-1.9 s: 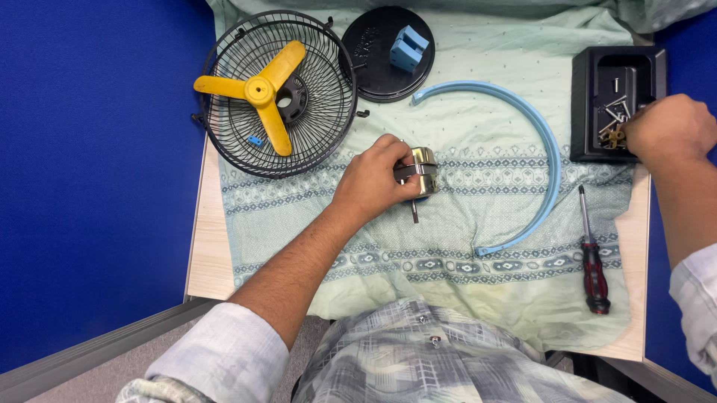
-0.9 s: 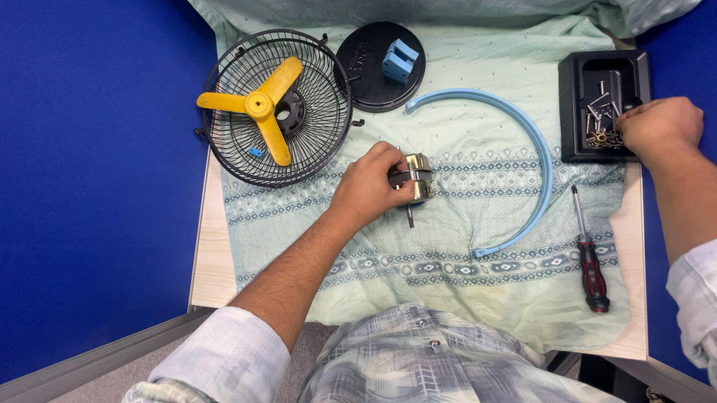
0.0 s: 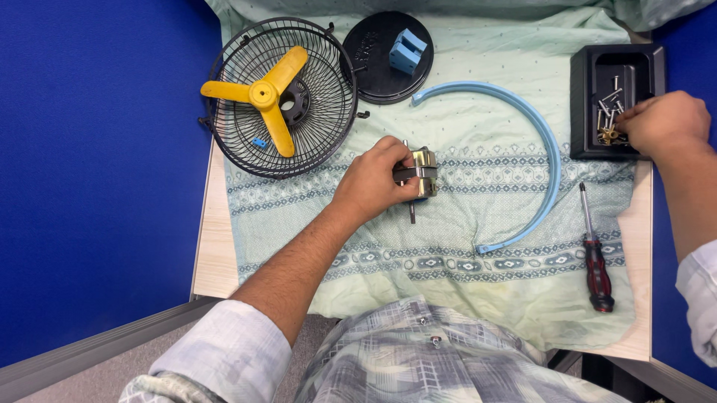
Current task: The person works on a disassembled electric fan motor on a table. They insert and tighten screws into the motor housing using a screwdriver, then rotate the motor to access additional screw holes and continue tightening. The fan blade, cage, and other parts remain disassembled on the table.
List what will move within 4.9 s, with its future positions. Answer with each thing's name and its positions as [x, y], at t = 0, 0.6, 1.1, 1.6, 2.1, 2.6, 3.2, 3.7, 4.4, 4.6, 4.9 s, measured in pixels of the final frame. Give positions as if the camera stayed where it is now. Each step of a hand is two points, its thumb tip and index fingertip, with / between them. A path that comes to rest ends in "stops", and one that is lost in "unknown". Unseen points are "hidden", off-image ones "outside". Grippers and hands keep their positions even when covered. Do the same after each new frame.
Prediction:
right hand: [620, 127]/[626, 123] [578, 117]/[584, 114] [430, 156]/[426, 149] [428, 157]/[424, 149] [433, 154]/[432, 152] [432, 158]/[440, 155] [424, 150]/[446, 154] [422, 151]/[446, 157] [427, 151]/[448, 160] [424, 153]/[451, 160] [422, 154]/[443, 161]

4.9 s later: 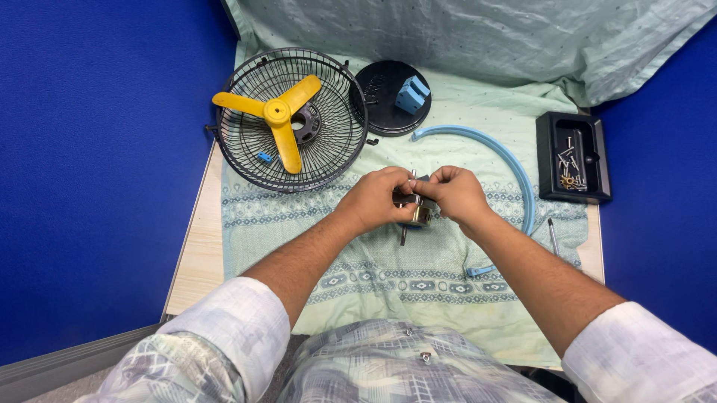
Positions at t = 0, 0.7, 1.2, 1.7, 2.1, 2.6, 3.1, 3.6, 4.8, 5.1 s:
metal fan motor: [412, 201] [415, 202] [416, 202] [417, 205] [428, 216] [434, 216] [431, 217] [427, 221] [430, 206] [426, 212]
small silver screw: hidden hidden hidden hidden hidden hidden [450, 200] [430, 202] hidden hidden
left hand: [413, 211]/[404, 193] [416, 212]/[407, 194] [416, 210]/[407, 193] [421, 214]/[412, 196] [436, 237]/[433, 222] [441, 232]/[439, 218] [436, 227]/[430, 212] [428, 229]/[421, 216] [433, 211]/[417, 208] [416, 203]/[412, 203]
right hand: [413, 184]/[431, 192] [422, 184]/[432, 187] [420, 181]/[438, 184] [425, 189]/[437, 190] [448, 216]/[454, 220] [451, 211]/[457, 212] [442, 204]/[453, 205] [433, 211]/[439, 206] [436, 220]/[434, 206] [428, 213]/[442, 193]

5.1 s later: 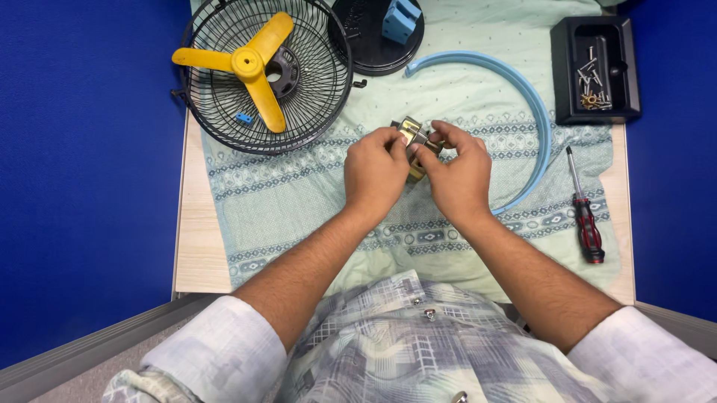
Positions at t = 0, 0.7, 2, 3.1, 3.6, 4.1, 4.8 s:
metal fan motor: [416, 150] [405, 157] [400, 153] [400, 151] [405, 145] [408, 150] [409, 154]
left hand: [403, 141]/[400, 141] [396, 138]/[390, 141] [388, 148]/[393, 139] [392, 137]/[388, 137] [408, 150]/[409, 130] [406, 155]/[401, 144] [405, 162]/[391, 156]
right hand: [418, 151]/[433, 125] [421, 149]/[423, 119] [420, 152]/[400, 144] [414, 153]/[407, 139] [414, 148]/[411, 132] [424, 140]/[419, 132] [422, 144]/[417, 138]

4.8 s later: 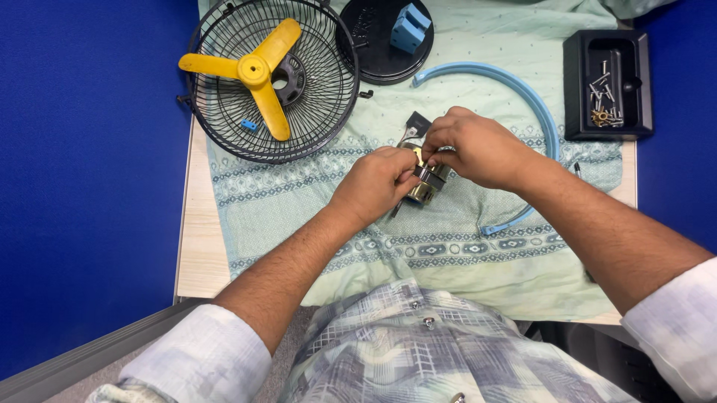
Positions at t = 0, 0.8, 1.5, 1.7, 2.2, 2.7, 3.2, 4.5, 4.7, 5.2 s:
right hand: [434, 164]/[428, 157] [437, 162]/[430, 154] [433, 159]/[431, 149] [431, 159]/[431, 152] [427, 148]/[426, 140] [430, 156]/[425, 148] stops

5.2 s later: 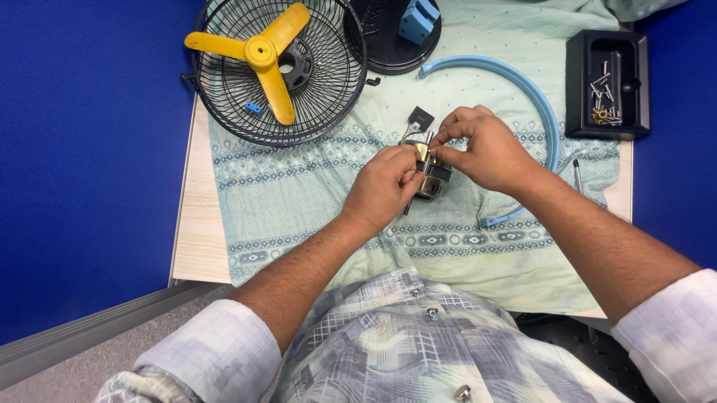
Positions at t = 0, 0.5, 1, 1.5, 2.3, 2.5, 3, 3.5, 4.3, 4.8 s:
left hand: [422, 176]/[405, 176] [421, 177]/[403, 178] [422, 177]/[420, 157] [428, 179]/[422, 162] stops
right hand: [436, 155]/[436, 149] [429, 157]/[430, 147] [433, 157]/[434, 155] [429, 157]/[430, 152] [436, 150]/[436, 146] [434, 157]/[433, 146] [444, 135]/[438, 128] [435, 142]/[432, 138] [430, 152]/[433, 148] [429, 156]/[431, 150]

